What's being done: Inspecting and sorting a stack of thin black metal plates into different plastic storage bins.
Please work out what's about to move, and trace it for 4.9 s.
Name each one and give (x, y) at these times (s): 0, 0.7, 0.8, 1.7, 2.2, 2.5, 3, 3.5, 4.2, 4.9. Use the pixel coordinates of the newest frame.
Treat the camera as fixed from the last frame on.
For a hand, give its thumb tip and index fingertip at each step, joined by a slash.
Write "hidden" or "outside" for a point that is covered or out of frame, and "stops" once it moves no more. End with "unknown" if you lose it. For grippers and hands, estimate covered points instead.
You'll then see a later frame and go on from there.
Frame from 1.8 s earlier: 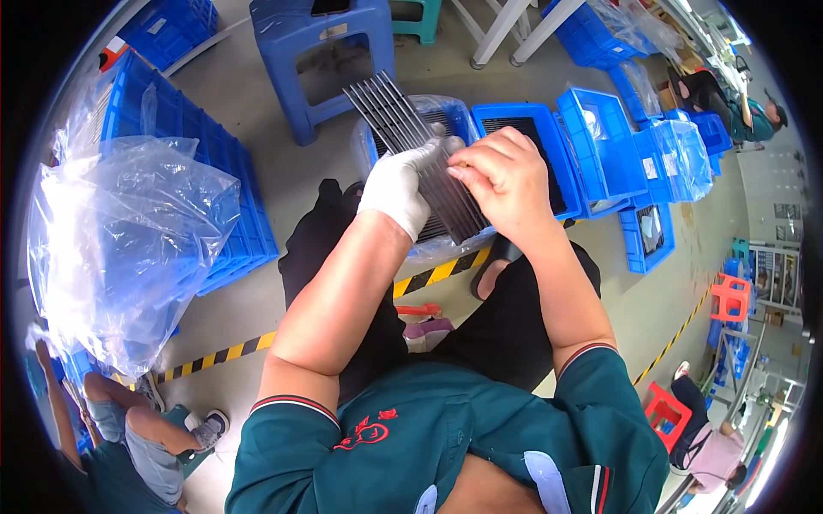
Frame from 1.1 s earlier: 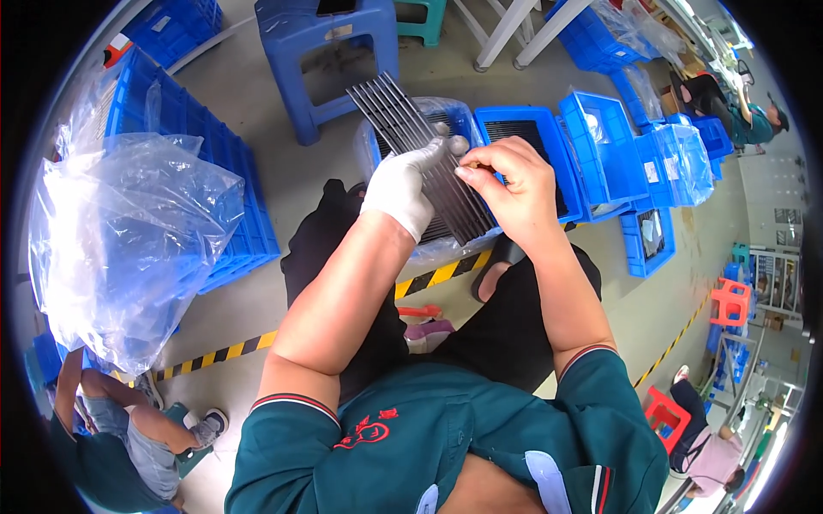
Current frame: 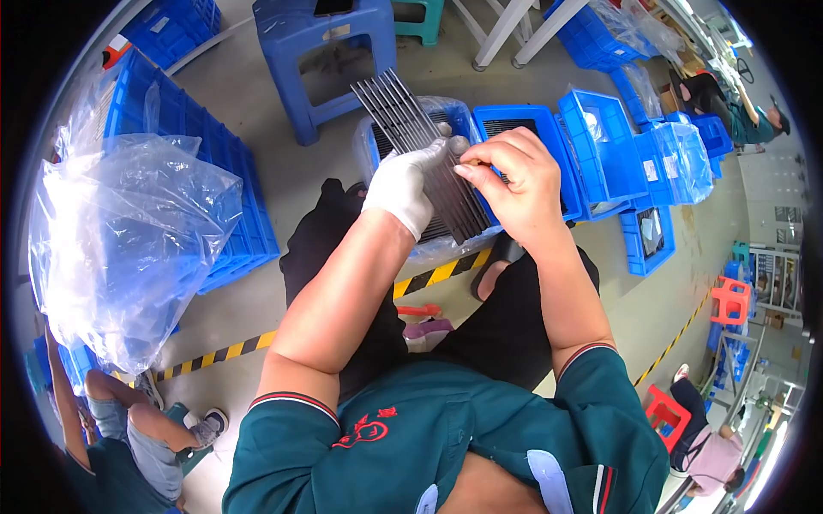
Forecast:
right hand: (464, 171)/(469, 162) (454, 183)/(457, 173) (458, 179)/(461, 171) (446, 181)/(452, 173) (450, 178)/(458, 167) (445, 179)/(456, 168) (445, 178)/(455, 169) (441, 180)/(452, 172) (443, 182)/(452, 174) (438, 188)/(444, 184)

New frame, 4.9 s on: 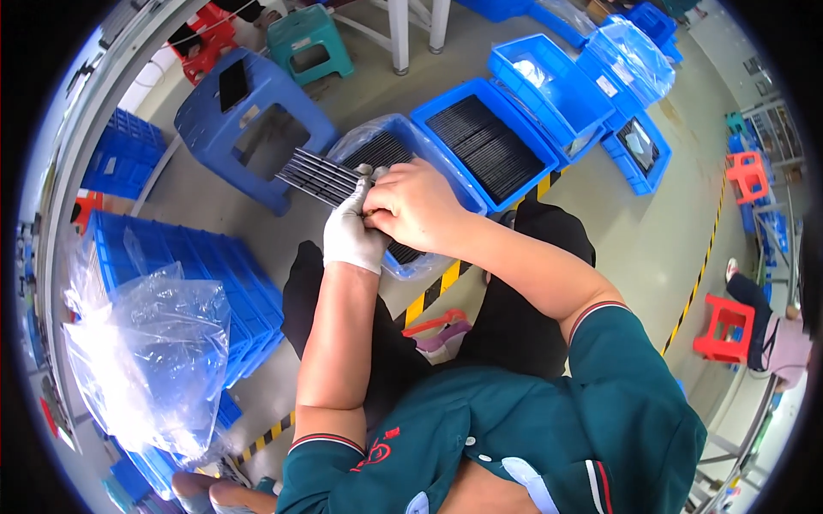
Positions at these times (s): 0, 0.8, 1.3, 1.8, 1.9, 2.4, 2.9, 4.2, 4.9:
stack of thin black metal plates: (358, 193) (421, 198) (462, 165) (473, 155) (470, 156) (486, 162) (485, 154) hidden hidden
small thin metal blade tool: hidden hidden (534, 239) (577, 225) (579, 226) (587, 208) (586, 209) (563, 234) (521, 252)
left hand: (359, 182)/(363, 172) (432, 189)/(437, 182) (476, 163)/(478, 163) (482, 157)/(483, 160) (480, 160)/(480, 162) (486, 162)/(483, 160) (489, 152)/(482, 145) (384, 184)/(375, 177) (406, 241)/(395, 231)
right hand: (371, 220)/(374, 213) (498, 162)/(510, 159) (539, 252)/(549, 238) (583, 235)/(582, 220) (586, 235)/(585, 220) (599, 217)/(596, 207) (601, 218)/(596, 210) (570, 242)/(569, 227) (522, 265)/(524, 241)

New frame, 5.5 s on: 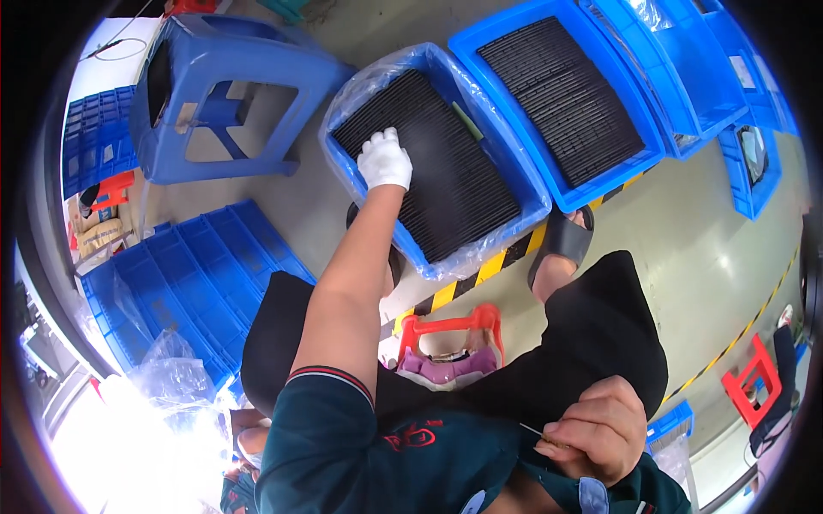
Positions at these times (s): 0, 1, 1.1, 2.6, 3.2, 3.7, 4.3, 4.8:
stack of thin black metal plates: hidden hidden hidden (387, 110) (389, 133) (381, 110) (384, 105) (388, 279)
small thin metal blade tool: (540, 434) (527, 423) (527, 422) (531, 431) (516, 435) (527, 435) (533, 430) (526, 378)
left hand: (400, 148)/(391, 134) (388, 123)/(383, 113) (388, 122)/(383, 113) (391, 116)/(388, 112) (399, 132)/(398, 127) (391, 111)/(390, 110) (379, 96)/(382, 100) (358, 272)/(406, 212)
right hand: (532, 444)/(551, 428) (520, 435)/(542, 416) (519, 436)/(541, 416) (527, 448)/(539, 430) (512, 441)/(526, 430) (525, 450)/(537, 430) (522, 440)/(539, 428) (533, 382)/(541, 373)

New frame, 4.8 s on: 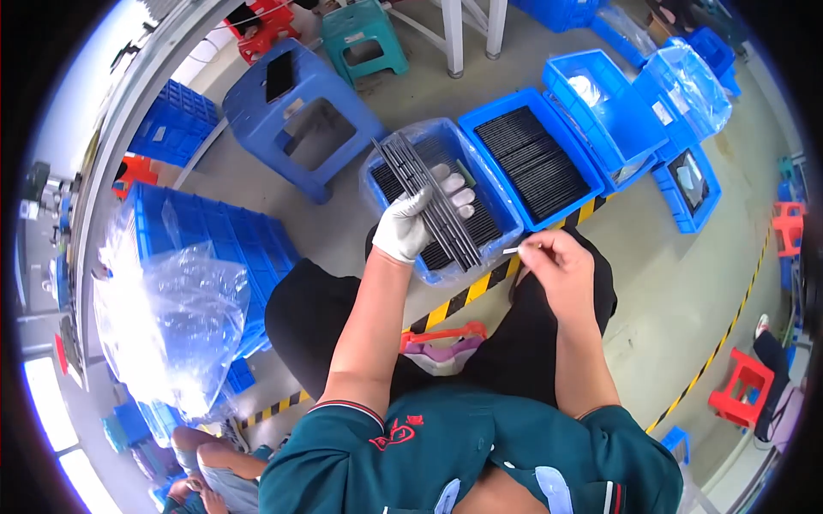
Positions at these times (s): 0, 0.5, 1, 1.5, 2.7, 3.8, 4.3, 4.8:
stack of thin black metal plates: (427, 202) (371, 213) (390, 195) (463, 257) (461, 244) (454, 223) (447, 221) (447, 221)
small thin metal blade tool: (516, 249) hidden hidden hidden hidden (427, 129) stops
left hand: (416, 185)/(441, 167) (366, 203)/(361, 188) (407, 211)/(404, 169) (477, 272)/(490, 257) (472, 233)/(499, 217) (468, 220)/(490, 197) (462, 219)/(480, 196) (461, 217)/(480, 197)
right hand: (521, 250)/(524, 244) (485, 200)/(481, 203) (469, 192)/(453, 188) (454, 159)/(450, 163) (416, 155)/(416, 163) (432, 129)/(436, 123) (426, 128)/(428, 123) (424, 131)/(424, 126)

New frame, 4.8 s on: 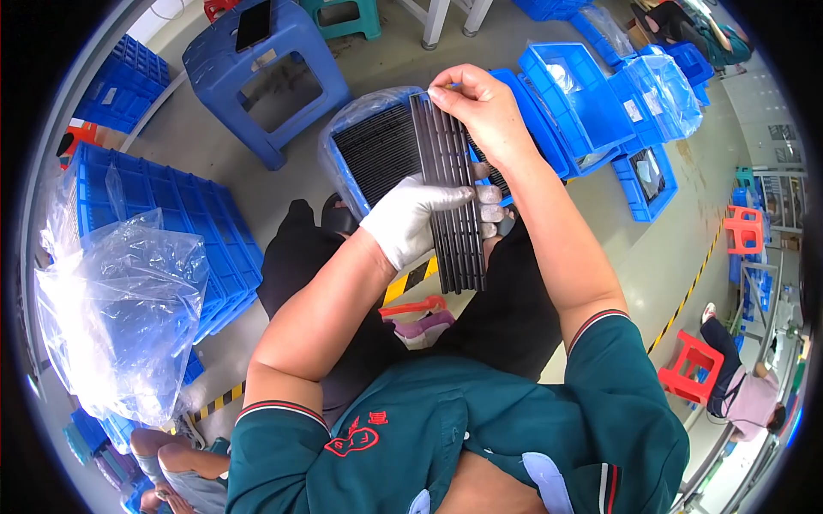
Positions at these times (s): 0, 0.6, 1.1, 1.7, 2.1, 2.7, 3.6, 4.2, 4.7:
stack of thin black metal plates: (450, 191) (451, 195) (454, 198) (453, 198) (453, 198) (460, 206) (444, 191) (413, 172) (409, 168)
small thin metal blade tool: (430, 91) (417, 95) (421, 96) (425, 98) (424, 96) (435, 86) (452, 71) (434, 136) (417, 143)
left hand: (470, 189)/(485, 169) (471, 192)/(486, 172) (473, 195)/(491, 176) (472, 192)/(489, 176) (470, 190)/(488, 174) (477, 197)/(498, 184) (467, 187)/(482, 167) (435, 163)/(443, 148) (434, 167)/(435, 150)
right hand: (431, 95)/(430, 89) (420, 97)/(419, 94) (424, 98)/(421, 92) (428, 99)/(427, 94) (428, 96)/(425, 91) (420, 106)/(415, 100) (458, 77)/(455, 70) (439, 138)/(444, 134) (427, 145)/(440, 142)

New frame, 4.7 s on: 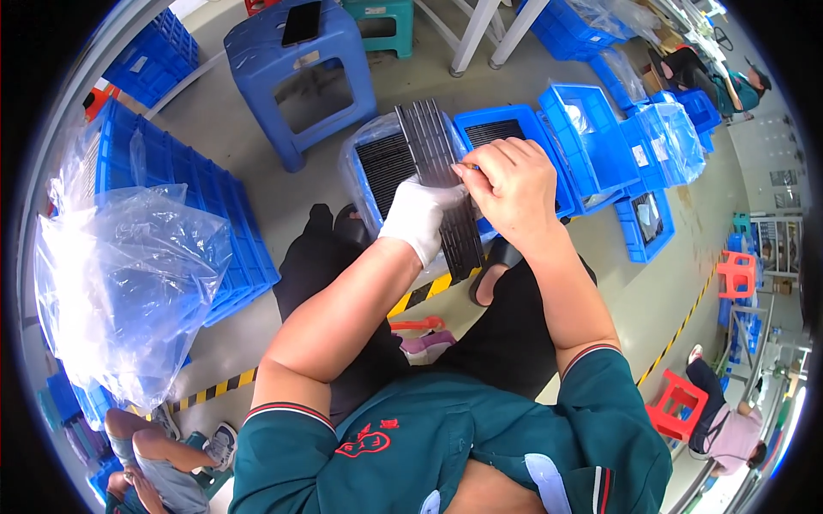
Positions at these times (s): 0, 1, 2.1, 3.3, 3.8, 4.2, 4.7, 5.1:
left hand: (465, 191)/(467, 174) (467, 182)/(472, 171) (465, 179)/(468, 166) (465, 180)/(466, 168) (464, 181)/(462, 173) (466, 195)/(470, 178) (469, 182)/(464, 164) (469, 172)/(463, 157)
right hand: (465, 169)/(477, 168) (464, 160)/(470, 153) (465, 154)/(470, 147) (457, 157)/(462, 150) (445, 166)/(456, 162) (452, 168)/(461, 165) (451, 164)/(460, 161) (454, 162)/(465, 157)

